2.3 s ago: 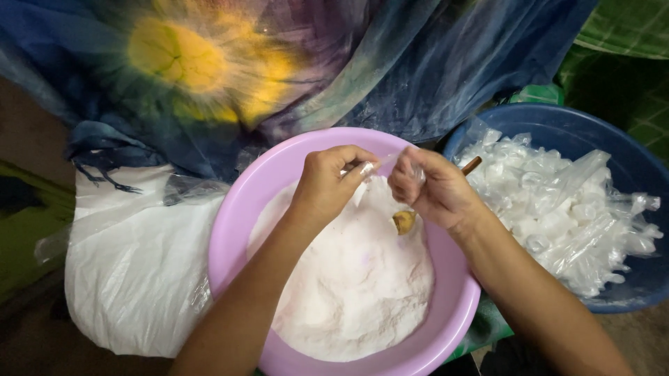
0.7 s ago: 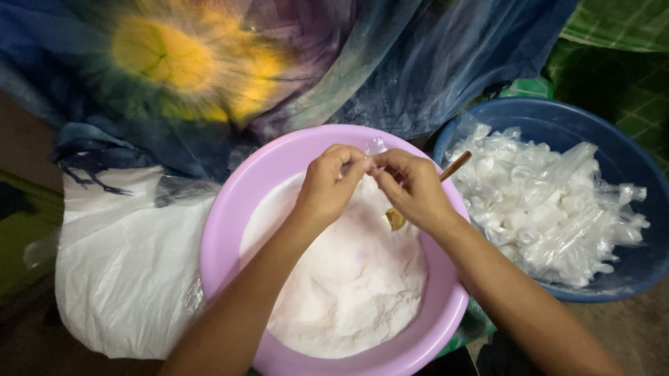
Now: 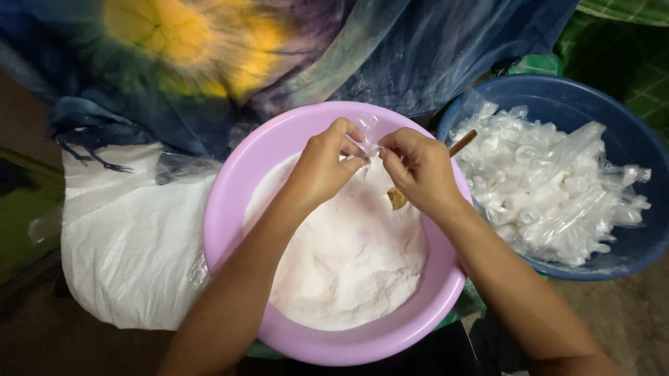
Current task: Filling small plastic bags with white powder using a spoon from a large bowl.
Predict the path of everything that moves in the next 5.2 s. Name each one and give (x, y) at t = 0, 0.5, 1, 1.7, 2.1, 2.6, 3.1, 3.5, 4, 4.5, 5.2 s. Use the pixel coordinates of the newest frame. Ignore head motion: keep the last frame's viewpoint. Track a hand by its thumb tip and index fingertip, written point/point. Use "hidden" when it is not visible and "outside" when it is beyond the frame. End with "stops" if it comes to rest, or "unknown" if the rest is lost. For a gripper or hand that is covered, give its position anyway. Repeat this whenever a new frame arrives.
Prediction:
small clear plastic bag: (368, 148) (459, 112) hidden hidden hidden hidden hidden hidden hidden hidden hidden
small clear plastic bag: hidden hidden hidden hidden hidden hidden (178, 157) (324, 76) (351, 94) (256, 100) (362, 173)
left hand: (362, 167)/(360, 142) (375, 183)/(366, 133) (328, 138)/(336, 120) (195, 208)/(188, 196) (203, 203)/(176, 182) (206, 199)/(211, 197) (176, 159)/(174, 169) (327, 74)/(326, 77) (351, 97)/(348, 81) (230, 101)/(229, 98) (280, 114)/(280, 83)
right hand: (384, 150)/(380, 148) (510, 127)/(504, 108) (595, 150)/(596, 125) (441, 134)/(452, 99) (436, 135)/(447, 100) (434, 137)/(443, 103) (435, 139)/(444, 105) (441, 134)/(454, 101) (360, 82)/(365, 75) (422, 58)/(386, 75) (420, 112)/(427, 109)

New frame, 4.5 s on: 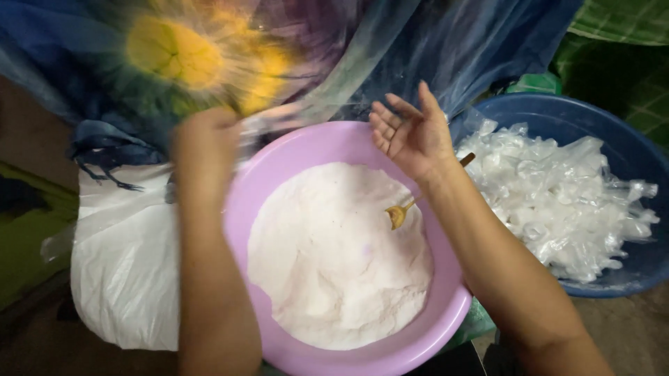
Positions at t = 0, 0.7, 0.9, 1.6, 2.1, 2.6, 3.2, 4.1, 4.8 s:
small clear plastic bag: (267, 123) (368, 192) (417, 176) (413, 163) (374, 132) (387, 122) (365, 154) (370, 140) (350, 123)
left hand: (242, 125)/(241, 122) (289, 136)/(289, 108) (408, 188)/(402, 171) (413, 185)/(413, 179) (381, 144)/(372, 135) (394, 170)/(393, 159) (305, 172)/(309, 157) (336, 163)/(335, 159) (299, 107)/(302, 103)
right hand: (423, 83)/(389, 99) (423, 134)/(430, 130) (423, 109)/(434, 110) (416, 93)/(411, 92) (374, 121)/(379, 104) (398, 103)/(400, 114) (398, 137)/(406, 132) (418, 115)/(423, 119) (407, 147)/(412, 144)

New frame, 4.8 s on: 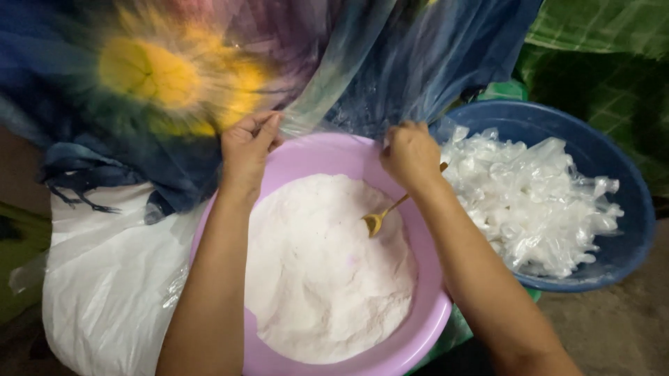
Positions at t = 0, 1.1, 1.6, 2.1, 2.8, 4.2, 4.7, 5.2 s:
small clear plastic bag: (329, 131) (348, 161) (348, 158) (346, 158) (359, 159) (345, 143) stops
left hand: (278, 117)/(281, 113) (350, 138)/(351, 136) (351, 150)/(331, 147) (357, 160)/(326, 128) (357, 164)/(353, 153) (348, 154)/(326, 149) (357, 161)/(331, 148) (362, 161)/(332, 146)
right hand: (387, 152)/(391, 148) (338, 157)/(341, 171) (358, 145)/(356, 133) (358, 148)/(360, 145) (356, 143)/(365, 157) (383, 129)/(359, 135) (375, 122)/(355, 133) (374, 117)/(355, 138)

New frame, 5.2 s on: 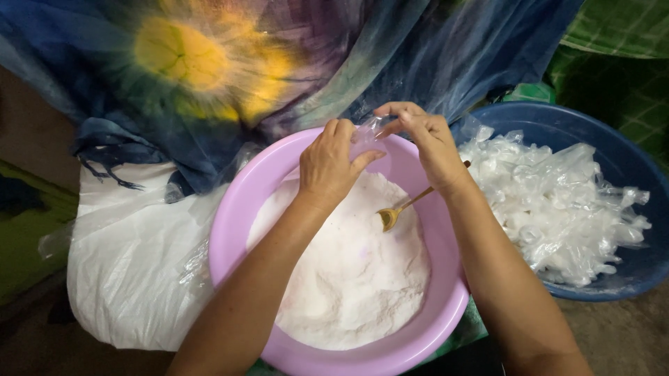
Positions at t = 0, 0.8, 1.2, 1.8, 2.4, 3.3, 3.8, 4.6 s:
gold long-handled spoon: (420, 196) (420, 196) (398, 196) (367, 179) (490, 126) (431, 116) (435, 181) (392, 175)
small clear plastic bag: (369, 138) (372, 129) (341, 122) (349, 126) (378, 144) (379, 151) (367, 154) (357, 186)
left hand: (382, 158)/(353, 140) (392, 166)/(358, 158) (328, 106)/(359, 124) (363, 133)/(359, 130) (388, 152)/(359, 148) (400, 166)/(383, 144) (386, 145)/(363, 144) (355, 180)/(361, 164)
right hand: (400, 113)/(378, 134) (462, 118)/(466, 116) (409, 179)/(404, 157) (381, 160)/(369, 168) (620, 92)/(583, 100) (484, 91)/(463, 101) (466, 152)/(449, 157) (413, 158)/(404, 158)

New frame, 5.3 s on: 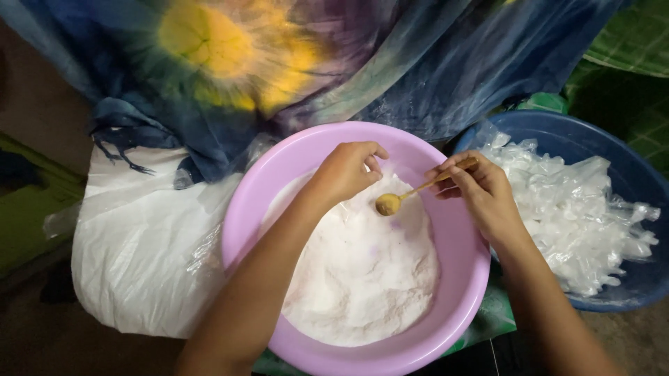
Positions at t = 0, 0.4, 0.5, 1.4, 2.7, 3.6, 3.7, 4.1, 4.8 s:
gold long-handled spoon: (424, 186) (416, 182) (412, 185) (416, 193) (489, 144) (464, 165) (459, 170) (453, 172) (462, 190)
small clear plastic bag: (384, 180) (385, 180) (381, 178) (385, 180) (392, 174) (402, 177) (396, 179) (398, 180) (391, 171)
left hand: (375, 177)/(386, 158) (392, 179)/(388, 164) (397, 164)/(391, 158) (382, 178)/(385, 170) (385, 191)/(385, 170) (391, 183)/(402, 169) (379, 174)/(396, 165) (384, 177)/(397, 167) (383, 172)/(391, 150)
right hand: (451, 166)/(440, 166) (443, 168)/(432, 167) (440, 170)/(429, 169) (439, 172)/(429, 172) (541, 114)/(531, 121) (500, 138)/(491, 142) (492, 145)/(487, 148) (490, 143)/(484, 149) (499, 160)/(489, 159)

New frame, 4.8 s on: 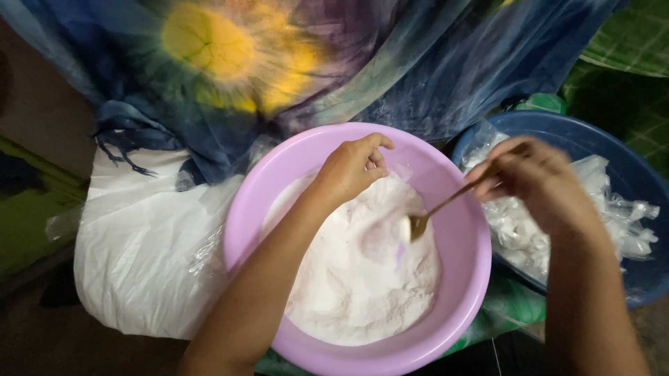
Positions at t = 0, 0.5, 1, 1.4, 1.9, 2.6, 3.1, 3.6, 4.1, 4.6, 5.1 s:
gold long-handled spoon: (462, 191) (480, 138) (428, 212) (418, 228) stops
small clear plastic bag: (392, 172) (398, 170) (388, 169) (402, 168) (410, 128) (408, 143) (385, 153) (408, 174) (399, 174) (401, 161) (416, 168)
left hand: (384, 174)/(392, 152) (382, 171)/(390, 151) (393, 148)/(392, 127) (399, 158)/(400, 129) (413, 169)/(420, 175) (396, 150)/(376, 169) (386, 141)/(392, 131) (401, 160)/(408, 154) (401, 173)/(401, 172) (386, 158)/(391, 151) (409, 168)/(413, 164)
right hand: (499, 161)/(489, 160) (525, 110)/(522, 111) (453, 183)/(448, 188) (439, 188)/(436, 155) (435, 75)/(443, 80) (451, 137)/(448, 114) (374, 219)/(378, 236) (445, 154)/(417, 182) (403, 180)/(396, 162) (400, 188)/(402, 179) (413, 180)/(418, 183)

